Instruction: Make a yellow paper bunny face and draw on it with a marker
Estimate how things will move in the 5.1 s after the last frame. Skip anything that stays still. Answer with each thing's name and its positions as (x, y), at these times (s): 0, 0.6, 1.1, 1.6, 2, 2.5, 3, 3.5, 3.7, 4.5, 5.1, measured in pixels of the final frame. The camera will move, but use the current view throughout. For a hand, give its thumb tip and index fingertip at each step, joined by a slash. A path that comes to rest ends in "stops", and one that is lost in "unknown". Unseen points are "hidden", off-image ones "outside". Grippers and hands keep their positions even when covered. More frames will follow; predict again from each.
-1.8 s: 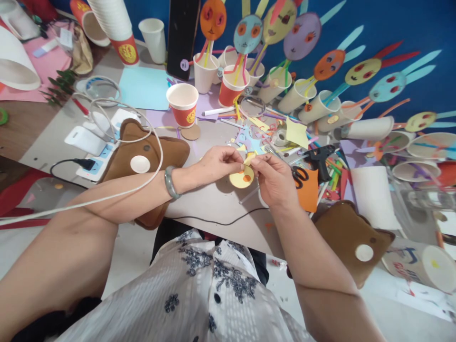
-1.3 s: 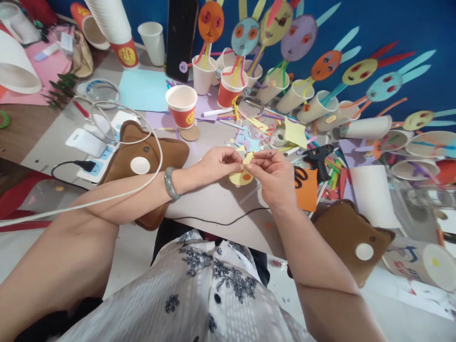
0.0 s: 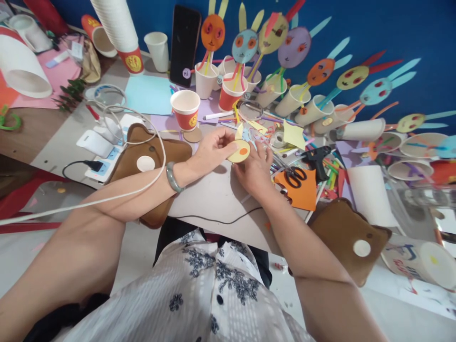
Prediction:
yellow paper bunny face: (239, 151) (241, 159) (242, 168) (240, 169) (240, 168) (239, 169) (239, 169) (238, 171) (241, 170) (246, 165) (248, 165)
yellow paper bunny ear: (244, 163) (259, 160) (256, 158) (252, 157) (251, 157) (251, 156) (251, 156) (251, 157) (256, 158) (260, 158) (265, 162)
left hand: (241, 145)/(234, 143) (243, 154)/(237, 150) (247, 161)/(241, 159) (249, 163)/(239, 161) (248, 162)/(242, 159) (246, 163)/(241, 159) (244, 161)/(241, 159) (246, 163)/(240, 160) (250, 164)/(242, 161) (252, 162)/(238, 165) (248, 165)/(242, 169)
right hand: (234, 163)/(234, 154) (256, 152)/(264, 153) (253, 153)/(263, 152) (251, 152)/(260, 158) (250, 154)/(258, 160) (250, 153)/(258, 159) (253, 153)/(258, 158) (243, 161)/(259, 157) (245, 161)/(264, 154) (247, 163)/(265, 154) (264, 155)/(268, 158)

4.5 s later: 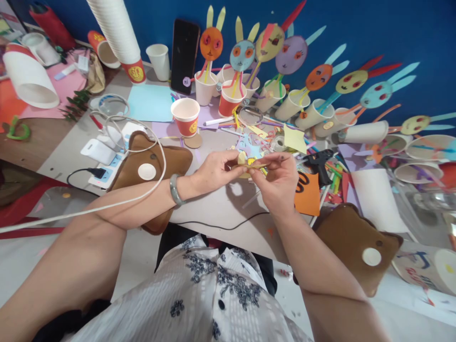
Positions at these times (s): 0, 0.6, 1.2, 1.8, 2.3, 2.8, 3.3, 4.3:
yellow paper bunny face: (246, 171) (248, 171) (249, 179) (249, 178) (248, 180) (248, 178) (244, 181) (239, 181)
yellow paper bunny ear: (259, 164) (265, 168) (274, 183) (267, 189) (265, 188) (259, 178) (256, 172) (252, 166)
left hand: (252, 168)/(238, 171) (248, 171)/(242, 175) (246, 180)/(241, 182) (244, 180)/(238, 181) (247, 180)/(238, 182) (254, 180)/(247, 177) (252, 175)/(240, 177) (256, 175)/(245, 175)
right hand: (247, 169)/(265, 160) (264, 162)/(268, 164) (264, 181)/(268, 182) (259, 189)/(261, 189) (255, 187)/(259, 188) (251, 177)/(263, 172) (248, 173)/(257, 166) (247, 170)/(252, 175)

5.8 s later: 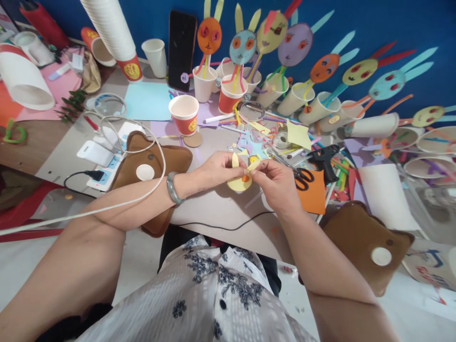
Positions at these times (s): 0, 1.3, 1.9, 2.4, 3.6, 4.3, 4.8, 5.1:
yellow paper bunny face: (239, 181) (241, 179) (242, 178) (245, 174) (245, 174) (240, 176) (249, 167) (254, 167)
yellow paper bunny ear: (253, 166) (254, 165) (255, 165) (258, 161) (259, 161) (253, 162) (263, 164) (264, 181)
left hand: (250, 172)/(245, 172) (252, 172)/(246, 173) (255, 172)/(248, 169) (256, 169)/(245, 168) (257, 169)/(248, 166) (253, 169)/(243, 171) (255, 173)/(245, 163) (249, 165)/(243, 167)
right hand: (248, 172)/(253, 175) (247, 171)/(252, 174) (246, 168)/(252, 173) (246, 169)/(253, 170) (250, 166)/(255, 169) (247, 170)/(251, 173) (258, 168)/(259, 171) (252, 175)/(266, 171)

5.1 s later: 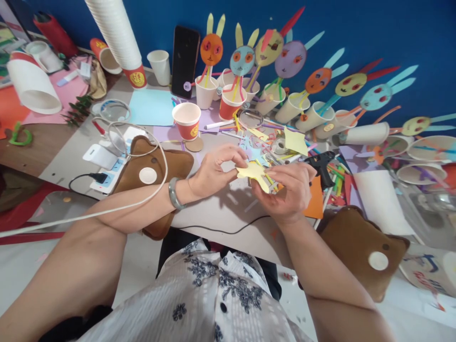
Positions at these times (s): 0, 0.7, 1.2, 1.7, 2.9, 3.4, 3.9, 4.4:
yellow paper bunny face: (254, 171) (256, 180) (257, 184) (257, 185) (251, 173) (249, 177) (246, 178) (244, 178)
yellow paper bunny ear: (264, 185) (264, 203) (264, 208) (265, 208) (265, 159) (264, 165) (259, 165) (257, 165)
left hand: (249, 169)/(243, 171) (251, 183)/(243, 182) (247, 186)/(245, 186) (247, 184)/(243, 185) (255, 176)/(244, 171) (257, 176)/(239, 173) (248, 169)/(239, 171) (249, 166)/(239, 171)
right hand: (252, 179)/(265, 176) (263, 182)/(280, 194) (264, 183)/(277, 191) (263, 188)/(280, 192) (249, 175)/(254, 163) (254, 169)/(260, 176) (252, 170)/(257, 176) (252, 170)/(255, 176)

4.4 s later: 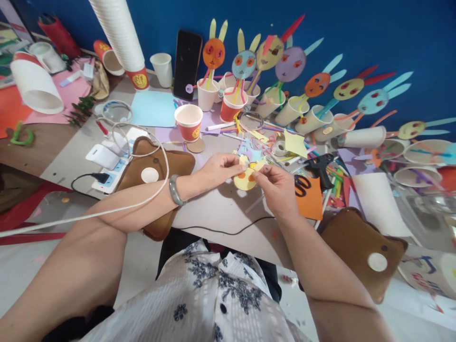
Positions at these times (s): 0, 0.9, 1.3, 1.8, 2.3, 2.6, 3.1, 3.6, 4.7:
yellow paper bunny face: (245, 180) (232, 183) (238, 181) stops
yellow paper bunny ear: (258, 166) (242, 173) stops
left hand: (251, 167)/(240, 172) (235, 142)/(237, 147) (241, 197)/(238, 199) (236, 195)/(231, 195) (237, 193)/(231, 195) (234, 196)/(230, 197) (235, 194)/(231, 197) (232, 197)/(230, 199) (234, 211)/(239, 197)
right hand: (253, 171)/(256, 177) (239, 179)/(244, 181) (241, 179)/(245, 182) (324, 156)/(325, 157) (335, 169)/(332, 170) (322, 144)/(322, 144) (327, 151)/(326, 155) (332, 198)/(333, 200) (299, 195)/(291, 203)

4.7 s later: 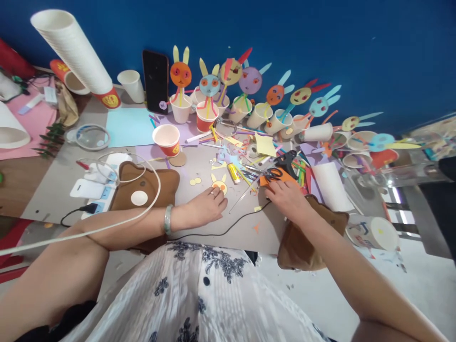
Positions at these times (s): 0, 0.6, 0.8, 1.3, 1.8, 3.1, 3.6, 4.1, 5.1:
yellow paper bunny face: (219, 188) (219, 188) (219, 188) (219, 188) (219, 188) (219, 188) (219, 188) (219, 188) (228, 191)
yellow paper bunny ear: (224, 178) (224, 178) (224, 178) (224, 178) (224, 178) (224, 178) (224, 178) (224, 178) (233, 181)
white marker pen: hidden (282, 192) (265, 207) (258, 207) (274, 227) hidden (253, 210) (241, 194) (246, 198)
black marker cap: hidden (257, 192) (243, 213) (236, 208) (243, 223) (246, 219) hidden hidden (203, 183)
left hand: (221, 213)/(223, 199) (239, 217)/(228, 203) (254, 226)/(239, 212) (242, 214)/(232, 211) (247, 231)/(234, 220) (250, 225)/(230, 227) (230, 219)/(235, 216) (206, 199)/(209, 196) (223, 211)/(231, 199)
right hand: (272, 191)/(267, 197) (292, 188)/(291, 189) (273, 204)/(276, 203) (249, 204)/(242, 206) (262, 222)/(256, 221) unknown

